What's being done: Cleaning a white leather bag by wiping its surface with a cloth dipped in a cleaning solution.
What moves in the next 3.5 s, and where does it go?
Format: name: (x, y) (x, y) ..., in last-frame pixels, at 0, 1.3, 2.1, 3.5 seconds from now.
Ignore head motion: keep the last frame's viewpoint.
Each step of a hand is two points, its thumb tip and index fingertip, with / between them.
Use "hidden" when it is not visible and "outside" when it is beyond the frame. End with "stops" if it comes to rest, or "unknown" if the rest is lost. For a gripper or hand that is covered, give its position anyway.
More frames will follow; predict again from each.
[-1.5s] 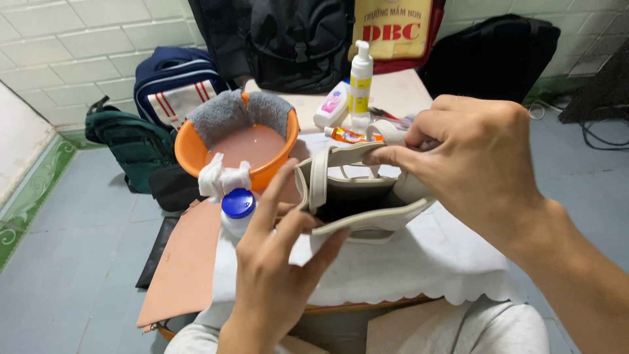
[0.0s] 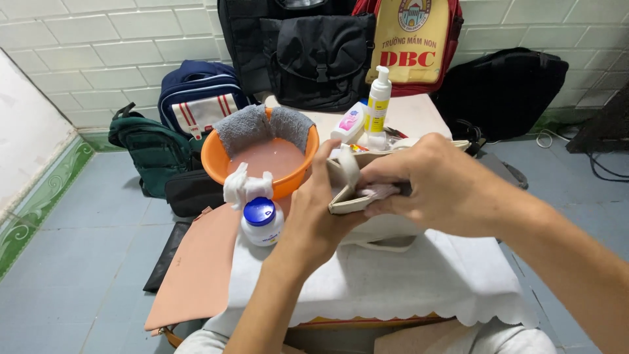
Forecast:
white leather bag: (385, 202) (389, 193) (416, 204) (384, 222)
small pale pink cloth: (381, 191) (419, 219) (498, 194) (440, 213)
left hand: (373, 217)/(334, 137) (436, 269)/(343, 201) (419, 147)/(419, 148) (418, 138)/(384, 159)
right hand: (374, 214)/(360, 196) (409, 231)/(403, 154) (489, 213)/(442, 146) (428, 234)/(401, 205)

